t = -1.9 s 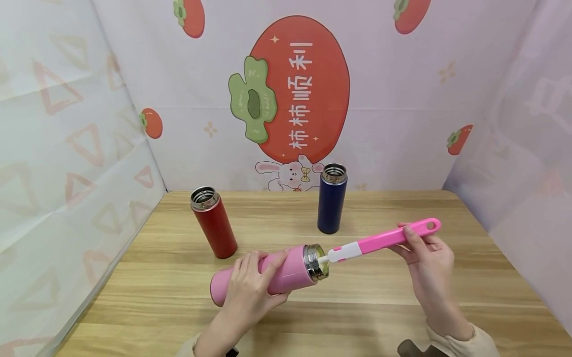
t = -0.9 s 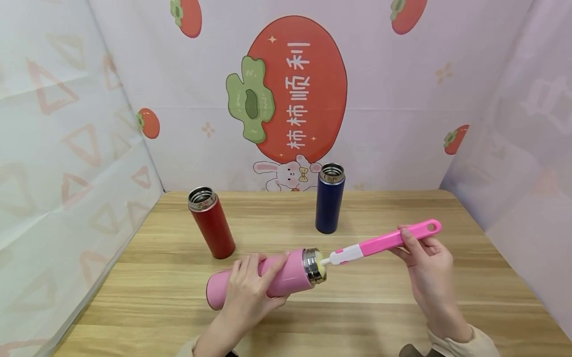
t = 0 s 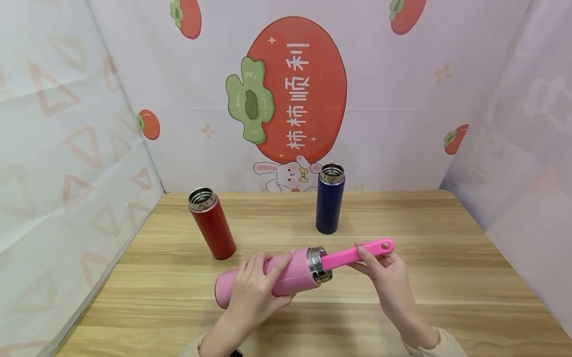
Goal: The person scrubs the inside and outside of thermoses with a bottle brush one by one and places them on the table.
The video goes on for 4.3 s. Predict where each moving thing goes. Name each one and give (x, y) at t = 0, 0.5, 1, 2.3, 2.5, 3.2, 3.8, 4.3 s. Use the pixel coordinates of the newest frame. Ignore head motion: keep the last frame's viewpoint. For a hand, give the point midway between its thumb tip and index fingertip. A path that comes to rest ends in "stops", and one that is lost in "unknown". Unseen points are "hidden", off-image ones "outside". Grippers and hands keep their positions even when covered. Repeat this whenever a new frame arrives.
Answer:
pink thermos: (273, 277) (267, 276) (266, 277) (266, 280) (277, 282) (272, 282) (268, 284) (262, 284)
pink-handled bottle brush with yellow sponge: (315, 265) (335, 258) (355, 254) (343, 258) (318, 269) (321, 267) (341, 263) (354, 259)
left hand: (293, 275) (287, 275) (285, 278) (287, 278) (294, 281) (292, 281) (286, 283) (281, 283)
right hand: (366, 250) (395, 238) (413, 231) (396, 236) (369, 252) (375, 250) (402, 244) (413, 236)

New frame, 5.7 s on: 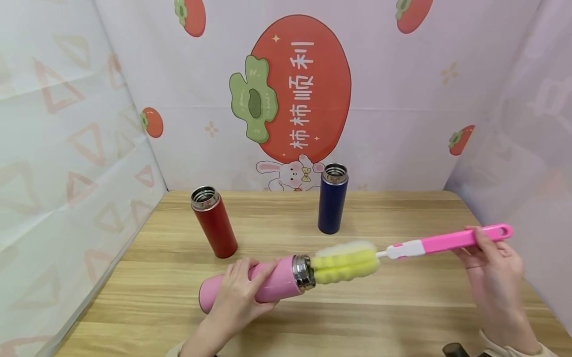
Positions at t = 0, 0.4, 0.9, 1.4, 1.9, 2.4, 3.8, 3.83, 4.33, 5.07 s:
pink thermos: (256, 284) (258, 284) (262, 286) (264, 287) (263, 286) (258, 279) (256, 282) (257, 283) (261, 283) (269, 270)
pink-handled bottle brush with yellow sponge: (407, 249) (409, 245) (385, 242) (380, 236) (383, 238) (386, 255) (383, 243) (383, 243) (383, 240) (391, 238)
left hand: (278, 283) (279, 283) (283, 287) (284, 288) (284, 284) (278, 278) (275, 281) (275, 281) (279, 283) (272, 257)
right hand: (477, 231) (479, 228) (449, 225) (446, 222) (451, 225) (451, 232) (445, 221) (445, 220) (448, 218) (453, 217)

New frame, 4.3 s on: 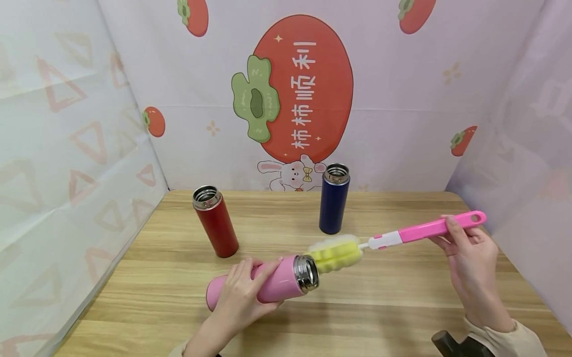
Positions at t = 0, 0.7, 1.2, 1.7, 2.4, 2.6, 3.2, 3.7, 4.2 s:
pink thermos: (263, 283) (270, 269) (278, 259) (286, 260) (286, 259) (285, 257) (281, 247) (287, 261) (286, 273)
pink-handled bottle brush with yellow sponge: (385, 240) (393, 239) (388, 225) (376, 216) (359, 203) (356, 213) (349, 244) (351, 227) (355, 207)
left hand: (281, 283) (274, 256) (269, 234) (273, 230) (271, 227) (269, 225) (266, 218) (273, 227) (274, 237)
right hand: (450, 219) (456, 218) (450, 202) unknown

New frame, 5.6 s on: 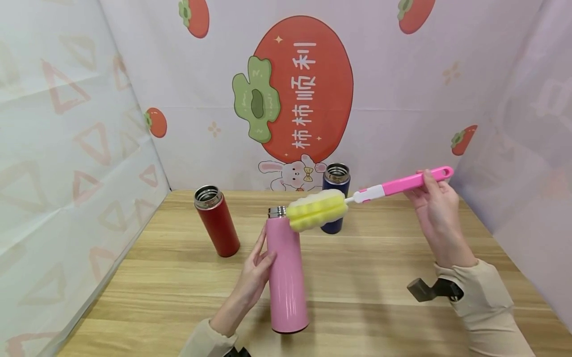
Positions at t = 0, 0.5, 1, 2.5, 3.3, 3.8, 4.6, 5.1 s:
pink thermos: (286, 271) (286, 265) (284, 258) (284, 276) (283, 271) (283, 272) (281, 258) (284, 263)
pink-handled bottle brush with yellow sponge: (369, 193) (362, 209) (356, 241) (361, 199) (371, 200) (364, 201) (352, 241) (355, 238)
left hand: (271, 240) (269, 233) (267, 229) (275, 243) (273, 241) (272, 238) (266, 229) (271, 232)
right hand: (425, 171) (411, 182) (394, 202) (410, 175) (422, 172) (413, 177) (389, 202) (391, 199)

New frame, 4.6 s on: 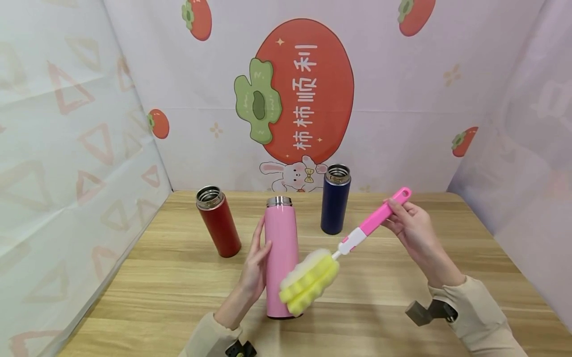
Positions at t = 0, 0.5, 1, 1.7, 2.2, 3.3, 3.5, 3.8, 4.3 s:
pink thermos: (282, 258) (285, 263) (287, 274) (286, 278) (284, 275) (290, 263) (290, 260) (289, 261) (290, 268)
pink-handled bottle brush with yellow sponge: (352, 241) (355, 238) (362, 207) (364, 198) (369, 199) (363, 230) (361, 238) (358, 243) (363, 216)
left hand: (267, 229) (272, 232) (275, 240) (275, 244) (277, 246) (275, 238) (274, 237) (275, 238) (275, 242)
right hand: (389, 202) (391, 199) (406, 178) (413, 173) (420, 173) (403, 195) (398, 200) (391, 203) (405, 185)

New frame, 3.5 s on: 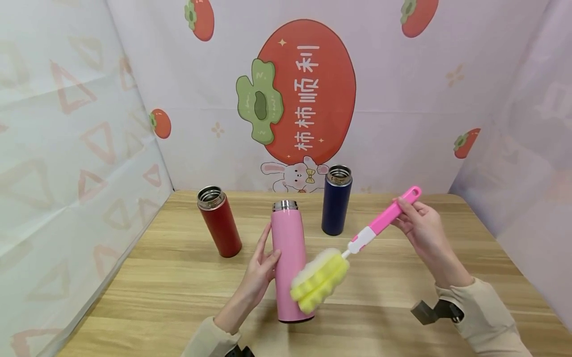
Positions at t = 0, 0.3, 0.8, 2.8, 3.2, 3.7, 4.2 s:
pink thermos: (290, 261) (290, 262) (291, 268) (262, 233) (261, 232) (262, 227) (257, 224)
pink-handled bottle brush with yellow sponge: (362, 239) (359, 244) (364, 218) (384, 242) (376, 246) (353, 250) (364, 252)
left hand: (275, 238) (275, 238) (275, 242) (240, 218) (237, 218) (236, 214) (232, 215)
right hand: (399, 201) (393, 204) (407, 187) (432, 213) (422, 216) (399, 223) (412, 224)

